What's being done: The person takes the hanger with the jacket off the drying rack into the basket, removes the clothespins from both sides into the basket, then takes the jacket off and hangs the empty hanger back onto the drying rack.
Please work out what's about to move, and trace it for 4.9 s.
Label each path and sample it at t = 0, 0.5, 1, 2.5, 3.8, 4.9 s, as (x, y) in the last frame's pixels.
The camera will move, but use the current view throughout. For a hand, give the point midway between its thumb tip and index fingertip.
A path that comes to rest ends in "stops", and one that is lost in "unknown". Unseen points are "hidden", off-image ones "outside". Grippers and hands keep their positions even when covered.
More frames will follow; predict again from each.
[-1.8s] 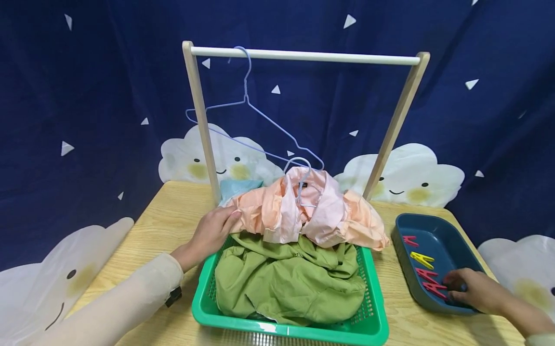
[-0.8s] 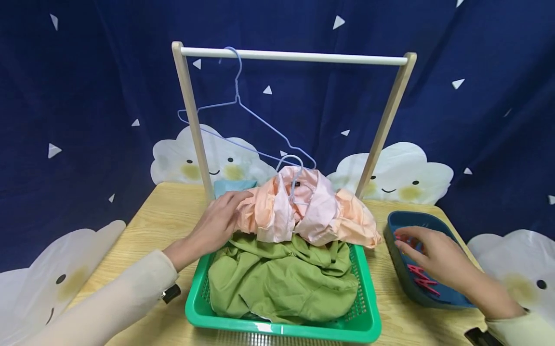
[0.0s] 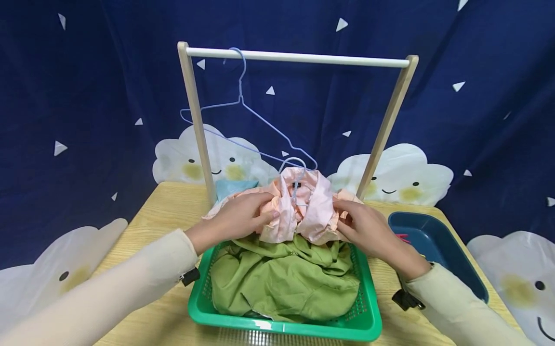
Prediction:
peach and light blue jacket: (297, 209) (299, 208) (299, 203) (304, 200) (307, 210) (307, 216)
white wire hanger: (295, 197) (296, 194) (295, 186) (284, 186) (283, 184) (289, 201)
left hand: (279, 206) (280, 201) (276, 192) (260, 186) (260, 187) (268, 200)
right hand: (334, 215) (335, 210) (333, 188) (371, 190) (309, 249) (308, 266)

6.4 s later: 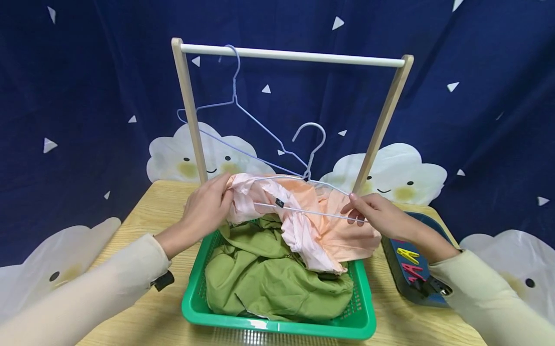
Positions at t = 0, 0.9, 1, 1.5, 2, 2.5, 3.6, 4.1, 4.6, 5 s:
peach and light blue jacket: (299, 214) (279, 198) (279, 198) (292, 217) (289, 227) stops
white wire hanger: (304, 194) (324, 180) (326, 178) (327, 172) (318, 181) (313, 194) (319, 198) (326, 183) (331, 168) (333, 156)
left hand: (235, 187) (199, 168) (200, 169) (237, 193) (277, 260) (275, 275) (274, 273) (271, 266) (265, 252) (264, 250)
right hand: (348, 205) (377, 197) (377, 196) (373, 192) (364, 197) (363, 206) (369, 210) (375, 197) (378, 184) (380, 171)

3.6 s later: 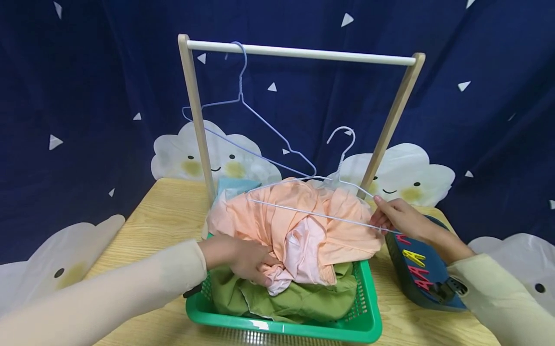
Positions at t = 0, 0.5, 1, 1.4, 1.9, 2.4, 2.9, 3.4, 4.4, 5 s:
white wire hanger: (325, 198) (332, 183) (338, 168) (340, 156) (340, 134) (338, 119) (331, 126) stops
left hand: (279, 274) (276, 267) (270, 252) (269, 250) (269, 251) (268, 252) (268, 251) (267, 246) (253, 190) (258, 192)
right hand: (376, 211) (382, 199) (386, 184) (388, 172) (389, 154) (385, 141) (374, 143) (370, 150) (362, 190) (344, 199)

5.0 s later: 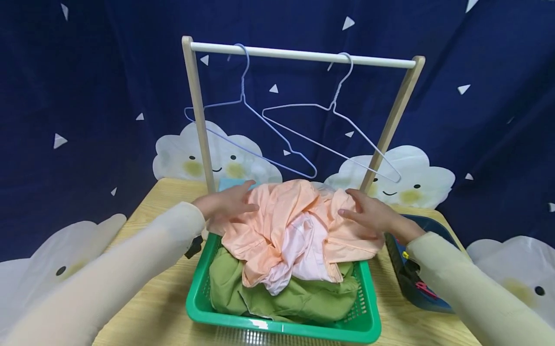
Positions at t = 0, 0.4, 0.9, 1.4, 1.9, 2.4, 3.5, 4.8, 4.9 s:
peach and light blue jacket: (297, 231) (297, 229) (296, 218) (295, 243) (287, 244) (288, 247) stops
left hand: (259, 192) (255, 199) (251, 165) (265, 191) (282, 273) (280, 281) (264, 183) (276, 206) (278, 220)
right hand: (344, 200) (342, 205) (346, 187) (328, 228) (297, 264) (292, 276) (330, 198) (325, 208) (321, 211)

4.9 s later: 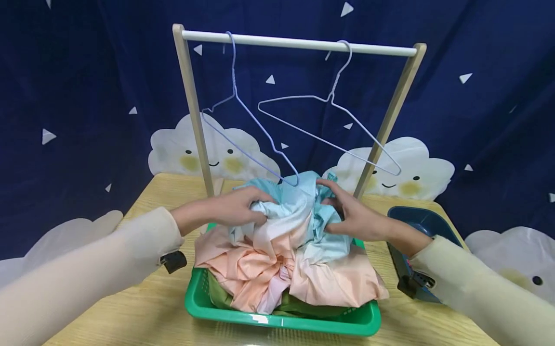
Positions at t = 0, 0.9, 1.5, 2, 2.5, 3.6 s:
peach and light blue jacket: (289, 242) (289, 248) (289, 248) (290, 249) (291, 243) (292, 257)
left hand: (275, 215) (276, 271) (272, 175) (276, 187) (274, 182) (283, 216)
right hand: (320, 206) (297, 255) (323, 187) (315, 193) (318, 187) (310, 229)

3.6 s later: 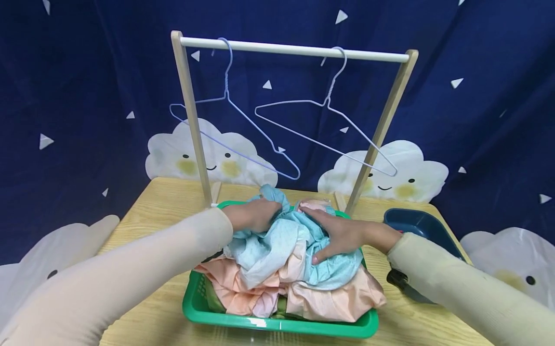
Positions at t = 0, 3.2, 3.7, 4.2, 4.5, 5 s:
peach and light blue jacket: (290, 259) (290, 271) (290, 270) (291, 266) (289, 263) (285, 263)
right hand: (307, 231) (303, 280) (303, 279) (307, 269) (312, 264) (314, 241)

